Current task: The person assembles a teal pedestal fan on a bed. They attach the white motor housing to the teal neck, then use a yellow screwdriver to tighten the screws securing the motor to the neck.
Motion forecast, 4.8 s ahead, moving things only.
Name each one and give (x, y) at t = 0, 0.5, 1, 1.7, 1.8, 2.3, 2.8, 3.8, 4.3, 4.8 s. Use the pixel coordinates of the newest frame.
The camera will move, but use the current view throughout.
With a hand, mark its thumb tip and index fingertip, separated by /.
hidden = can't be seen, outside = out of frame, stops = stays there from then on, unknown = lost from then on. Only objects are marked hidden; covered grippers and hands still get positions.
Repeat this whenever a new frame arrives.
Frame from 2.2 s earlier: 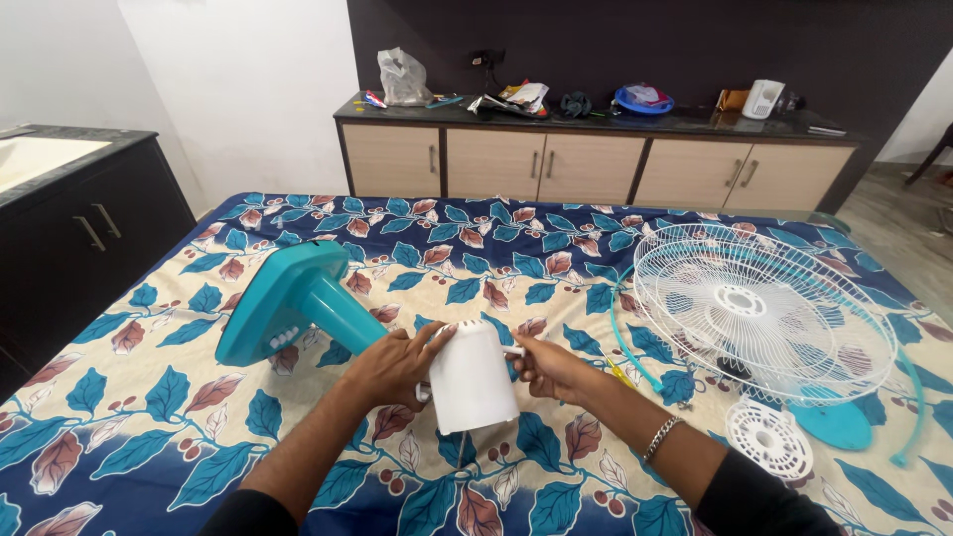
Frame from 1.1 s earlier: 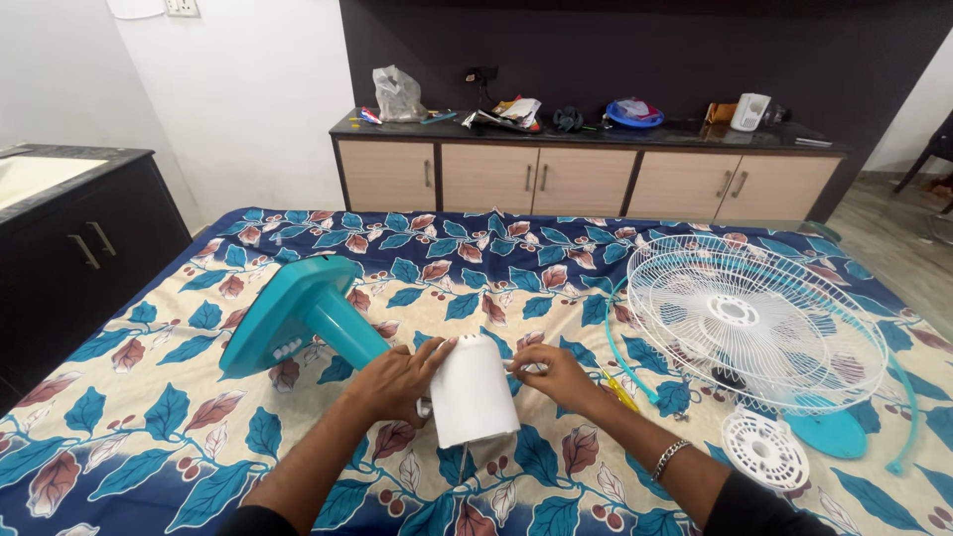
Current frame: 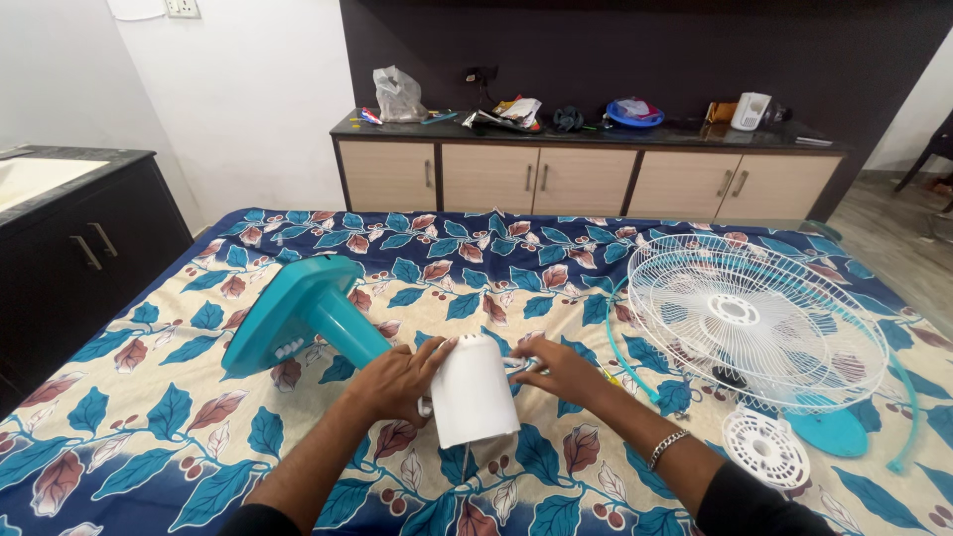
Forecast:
teal fan stand with motor: (314, 313) (315, 313) (316, 312) (314, 317) (312, 317) (321, 311) (293, 332) (297, 332) (319, 314) (344, 292)
small white oscillation knob: (520, 365) (515, 362) (509, 364) (517, 357) (514, 365) (516, 365) (520, 372) (529, 388) hidden hidden
left hand: (415, 433)/(447, 339) (416, 429)/(450, 339) (415, 435)/(448, 342) (414, 432)/(447, 340) (413, 431)/(447, 340) (431, 422)/(430, 344) (419, 401)/(421, 342) (411, 406)/(414, 355) (412, 407)/(429, 354) (404, 376)/(448, 315)
right hand: (513, 380)/(511, 353) (509, 350)/(518, 366) (508, 370)/(515, 360) (504, 361)/(516, 344) (492, 384)/(525, 354) (479, 404)/(490, 389) (479, 415)/(488, 384) (486, 364)/(467, 332) (521, 430)/(500, 347) (516, 415)/(509, 346)

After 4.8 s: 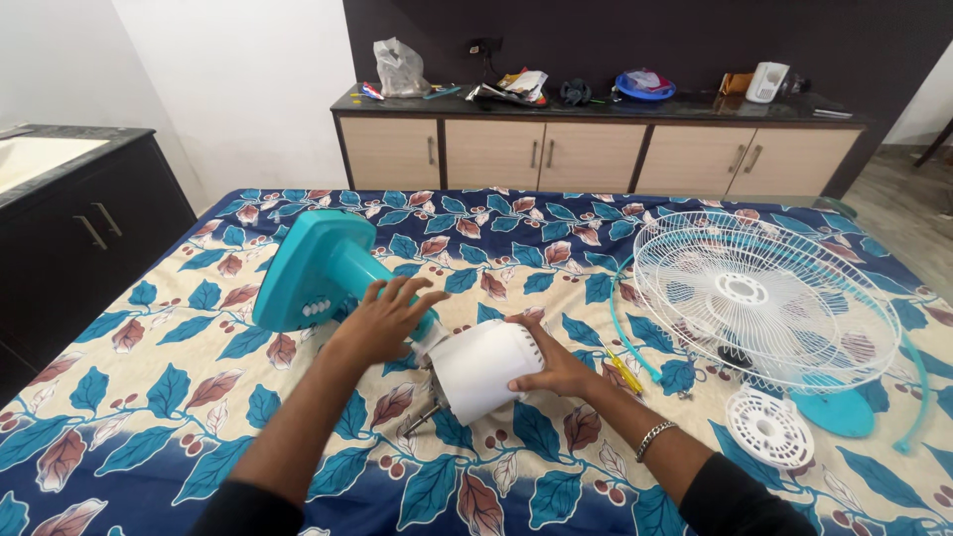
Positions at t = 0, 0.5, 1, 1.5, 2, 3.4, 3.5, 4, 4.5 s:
teal fan stand with motor: (340, 266) (352, 261) (365, 252) (313, 280) (316, 280) (337, 271) (337, 270) (297, 265) (307, 273)
white motor housing: (484, 368) (486, 365) (477, 358) (465, 345) (461, 349) (469, 357) (472, 356) (506, 340) (598, 291)
left hand: (402, 351)/(446, 289) (476, 428)/(479, 349) (512, 395)/(500, 338) (498, 354)/(445, 289) (489, 357)/(445, 292) (389, 320)/(384, 322) (392, 318)/(388, 317) (371, 289)/(367, 294) (377, 291)/(373, 295)
right hand: (514, 389)/(508, 321) (508, 378)/(507, 317) (505, 355)/(507, 317) (494, 382)/(492, 302) (490, 353)/(494, 311) (505, 354)/(522, 323) (500, 350)/(524, 324) (526, 329)/(554, 311) (626, 275)/(635, 277)

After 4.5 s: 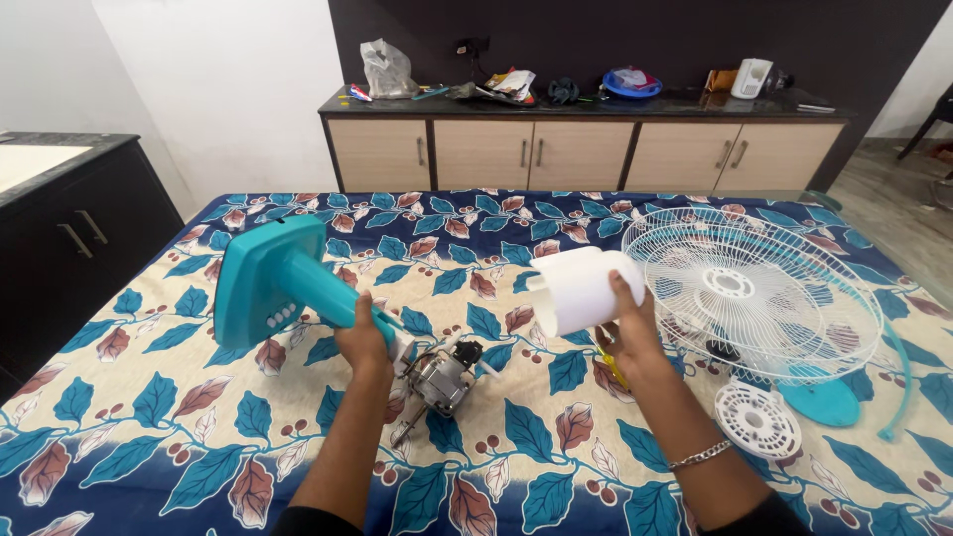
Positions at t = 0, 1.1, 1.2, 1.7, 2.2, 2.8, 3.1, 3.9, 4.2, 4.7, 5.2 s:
teal fan stand with motor: (295, 280) (382, 225) (381, 227) (365, 239) (355, 240) (341, 244) (331, 244) (324, 284) (339, 282) (347, 285) (355, 283)
white motor housing: (585, 290) (589, 310) (599, 301) (727, 263) (722, 288) stops
left hand: (365, 296)/(363, 300) (448, 281)/(410, 261) (447, 284)/(407, 263) (431, 285)/(390, 258) (420, 274)/(376, 248) (413, 259)/(358, 248) (409, 256)/(357, 258) (401, 286)/(354, 309) (417, 293)/(346, 308) (503, 346)/(487, 304) (506, 364)/(507, 348)
right hand: (613, 274)/(623, 276) (624, 296)/(644, 294) (634, 293)/(660, 286) (756, 258)/(789, 264) (709, 282)/(780, 257) (468, 411)/(493, 321) (459, 399)/(495, 320) (478, 415)/(493, 330) (482, 409)/(502, 330) (527, 376)/(530, 366) (518, 391)/(528, 378)

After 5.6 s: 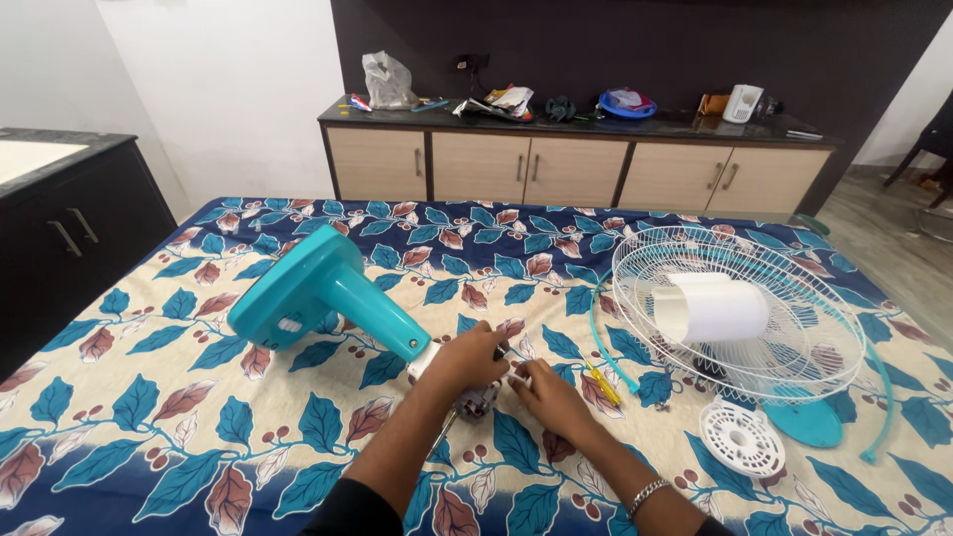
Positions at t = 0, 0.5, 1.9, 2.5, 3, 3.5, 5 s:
left hand: (502, 365)/(503, 349) (498, 363)/(492, 349) (480, 330)/(452, 350) (471, 341)/(463, 342) (475, 337)/(459, 350) stops
right hand: (513, 382)/(521, 375) (512, 374)/(512, 374) (506, 380)/(515, 372) (516, 368)/(514, 393) (512, 376)/(506, 379) (506, 379)/(511, 371) (504, 378)/(514, 371)

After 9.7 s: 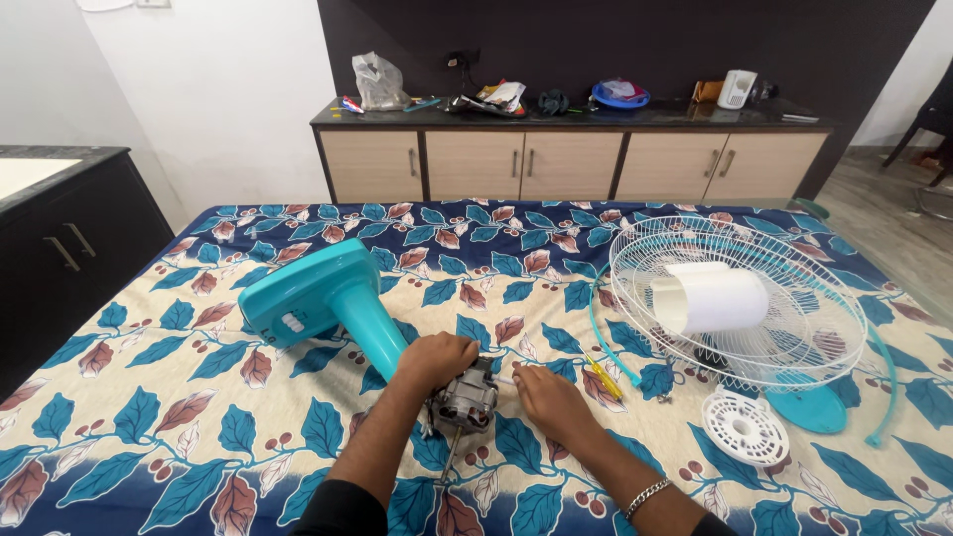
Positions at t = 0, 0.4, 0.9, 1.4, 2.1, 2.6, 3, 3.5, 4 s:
small white oscillation knob: (508, 383) (512, 383) (511, 380) (513, 379) (511, 378) (510, 378) (510, 377) (517, 365) (534, 365)
right hand: (516, 381)/(515, 369) (510, 386)/(514, 370) (511, 383)/(514, 373) (508, 387)/(513, 377) (513, 385)/(513, 375) (511, 389)/(514, 366) (514, 376)/(512, 369) (517, 382)/(517, 372) (530, 367)/(537, 358)

